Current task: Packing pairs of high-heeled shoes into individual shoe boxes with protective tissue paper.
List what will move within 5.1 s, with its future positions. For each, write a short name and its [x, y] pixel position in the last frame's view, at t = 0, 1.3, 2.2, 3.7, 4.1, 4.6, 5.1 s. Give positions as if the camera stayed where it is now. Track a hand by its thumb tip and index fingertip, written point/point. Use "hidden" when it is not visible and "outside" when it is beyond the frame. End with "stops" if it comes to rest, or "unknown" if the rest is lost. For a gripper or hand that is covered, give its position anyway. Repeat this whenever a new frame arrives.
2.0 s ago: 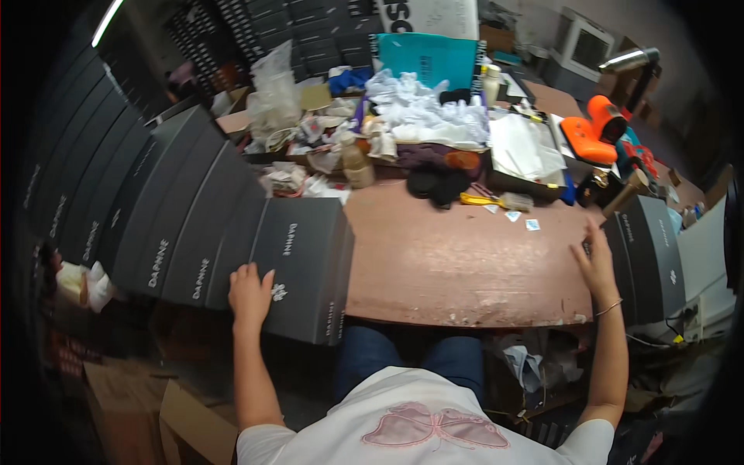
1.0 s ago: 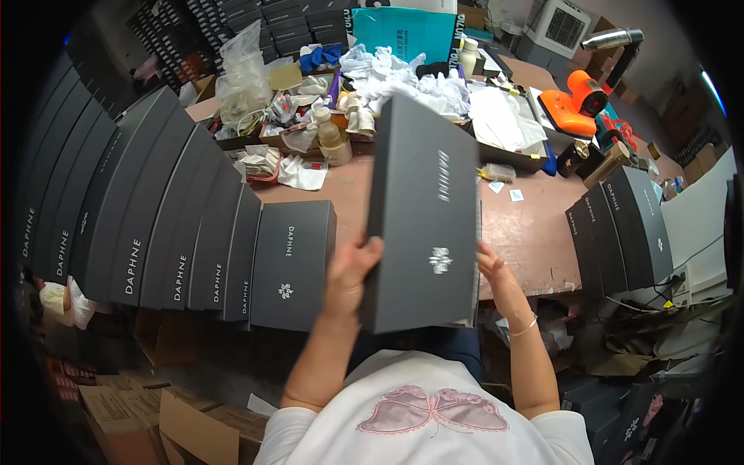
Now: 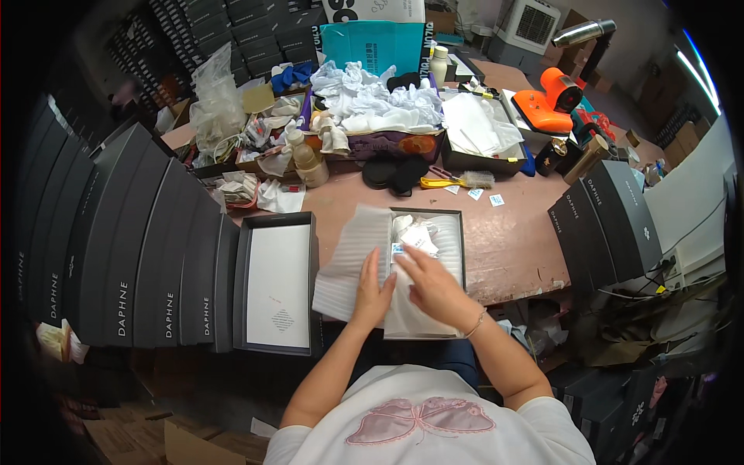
dark gray shoe box base: [424, 273] [424, 273] [424, 273] [423, 276] [425, 281] [401, 272] [401, 272]
white ribbed foam sheet: [355, 263] [355, 264] [355, 264] [360, 243] [361, 234] [360, 254] [360, 254]
small white tags and sachets: [400, 249] [387, 288] [402, 306] [393, 293] stops
cream satin high-heeled shoe: hidden hidden hidden [438, 265] [438, 265] [403, 258] [416, 233]
cream satin high-heeled shoe: hidden [411, 259] [415, 269] hidden [505, 248] stops
white translucent shoe bag: hidden hidden hidden [439, 268] [439, 268] [403, 264] [418, 243]
white translucent shoe bag: [417, 238] [417, 238] [413, 266] [504, 248] stops
left hand: [393, 278]/[376, 249] [388, 275]/[385, 262] [409, 296]/[404, 285] [397, 275]/[383, 255] [381, 283]/[379, 262] [400, 301]/[397, 271] [401, 305]/[402, 295]
right hand: [413, 294]/[396, 257] [420, 304]/[422, 271] [422, 301]/[420, 273] [426, 326]/[425, 293] [479, 276]/[458, 262] [420, 248]/[420, 220] [417, 219]/[413, 206]

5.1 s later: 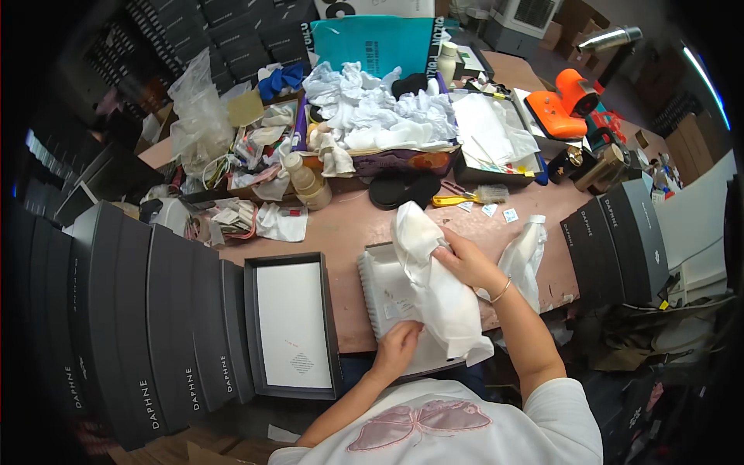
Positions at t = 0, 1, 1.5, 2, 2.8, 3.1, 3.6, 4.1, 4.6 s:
cream satin high-heeled shoe: [439, 279] [427, 336] [489, 297] [454, 363] [403, 370] [406, 369] [378, 360] [404, 367] [407, 366]
white translucent shoe bag: [441, 285] [424, 317] [408, 302] [422, 314] stops
white tissue stuffing wad: hidden hidden [477, 288] [474, 333] [397, 354] [403, 359] [420, 293] stops
left hand: [420, 335]/[419, 322] [384, 336]/[403, 308] [310, 326]/[342, 310] [386, 290]/[406, 288] [369, 355]/[382, 336] [368, 354]/[379, 332] [334, 339]/[378, 335] [372, 345]/[392, 332] [373, 341]/[398, 336]
right hand: [435, 250]/[430, 233] [452, 345]/[449, 321] [491, 303]/[497, 277] [497, 334]/[481, 304] [390, 378]/[399, 337] [394, 378]/[396, 351] [402, 334]/[404, 317] [402, 345]/[400, 338] [403, 347]/[403, 340]

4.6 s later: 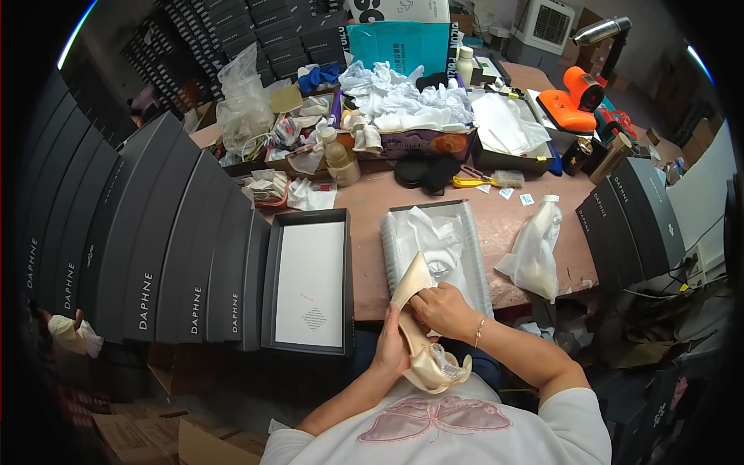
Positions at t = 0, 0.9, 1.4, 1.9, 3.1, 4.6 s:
cream satin high-heeled shoe: [422, 323] [416, 338] [406, 336] [405, 335] [402, 322] [414, 325]
white tissue stuffing wad: [439, 262] [439, 262] [439, 262] [439, 262] hidden [421, 301]
white curved toe insert: hidden [441, 257] [441, 257] [441, 257] [405, 302] hidden
left hand: [390, 303]/[415, 303] [375, 281]/[380, 268] [380, 291]/[378, 270] [385, 293]/[392, 274] [381, 305]/[403, 301] [394, 306]/[430, 324]
right hand: [420, 314]/[420, 306] [377, 340]/[385, 320] [388, 368]/[383, 327] [399, 384]/[386, 350] [425, 308]/[421, 296] [419, 315]/[427, 252]

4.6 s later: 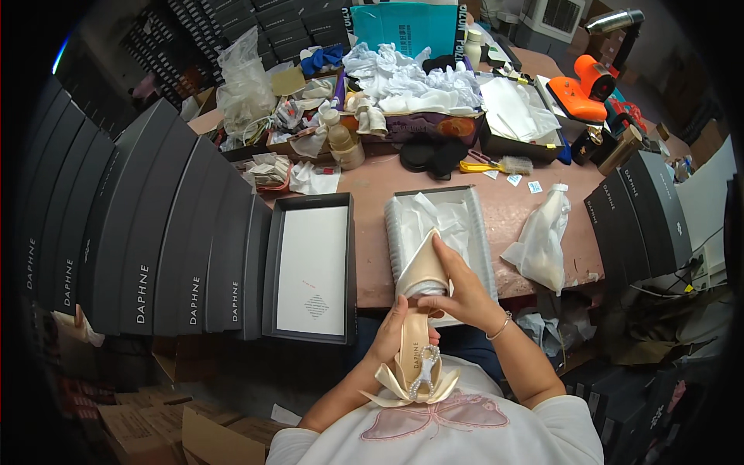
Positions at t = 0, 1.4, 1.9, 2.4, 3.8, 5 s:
cream satin high-heeled shoe: [417, 316] [439, 259] stops
cream satin high-heeled shoe: [542, 241] [409, 285] [410, 269] [480, 217] [412, 309] [399, 297]
white translucent shoe bag: [541, 241] [403, 290] [386, 275] [353, 216] stops
white tissue stuffing wad: hidden hidden hidden [505, 244] [408, 302] [454, 213]
left hand: [397, 294]/[434, 313] [371, 276]/[390, 256] [298, 258]/[316, 241] [381, 256]/[361, 239] [379, 299]/[392, 280] [356, 280]/[385, 268]
right hand: [423, 304]/[432, 239] [404, 309]/[403, 301] [474, 291]/[483, 253] [518, 259]/[513, 238] [406, 324]/[407, 293] [384, 314]/[384, 279]

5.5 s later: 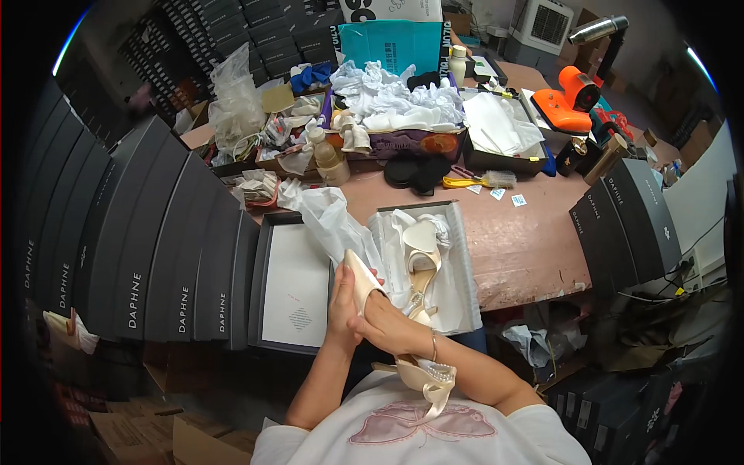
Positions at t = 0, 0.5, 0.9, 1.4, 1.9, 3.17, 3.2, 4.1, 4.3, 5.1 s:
cream satin high-heeled shoe: [389, 325] [386, 332] [397, 332] [400, 324] [374, 315] [380, 312] [381, 312] [368, 315] [381, 316] [399, 319]
white tissue stuffing wad: [436, 228] [436, 228] [436, 228] [436, 228] [436, 228] [438, 221] [434, 232] [401, 278] [377, 315] [395, 293]
white curved toe insert: [420, 236] [420, 236] [420, 236] [420, 236] [399, 258] [372, 286] [373, 284] [359, 289] [372, 288] hidden
left hand: [341, 265]/[354, 254] [340, 278]/[348, 264] [353, 279]/[360, 261] [353, 294]/[377, 281] [333, 285]/[368, 277] [365, 287]/[392, 291] [363, 285]/[391, 289] [350, 297]/[376, 300] [358, 298]/[383, 290] [380, 300]/[417, 310]
right hand: [343, 324]/[355, 298] [356, 344]/[358, 326] [360, 320]/[357, 286] [363, 295]/[373, 283] [416, 271]/[418, 264] [426, 227]/[426, 216] [421, 234]/[423, 220] [403, 292]/[406, 281] [381, 312]/[381, 298] [399, 292]/[398, 248]

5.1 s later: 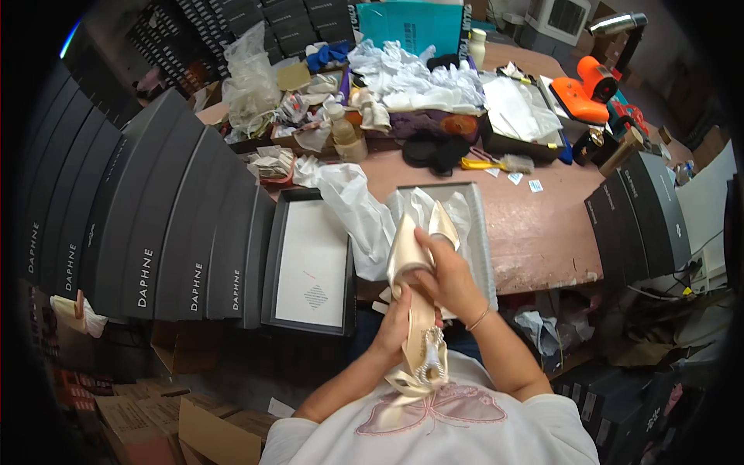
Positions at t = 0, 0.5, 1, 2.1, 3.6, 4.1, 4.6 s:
cream satin high-heeled shoe: [443, 236] [440, 249] [439, 256] [418, 247] [435, 274] [440, 251] [468, 258]
cream satin high-heeled shoe: [416, 302] [461, 264] [514, 250] [469, 243] [507, 230] [518, 224] [526, 229]
white tissue stuffing wad: [414, 276] [480, 250] [519, 233] hidden hidden hidden hidden
left hand: [398, 283]/[434, 294] [452, 241]/[473, 231] [426, 277]/[440, 268] [418, 295]/[430, 278] [400, 245]/[441, 257] [426, 305]/[427, 299] [327, 171]/[307, 152]
right hand: [417, 275]/[419, 230] [459, 285]/[460, 266] [514, 260]/[517, 244] [459, 287]/[452, 277] [512, 247]/[514, 243] [524, 229]/[533, 219] [514, 295]/[483, 272]

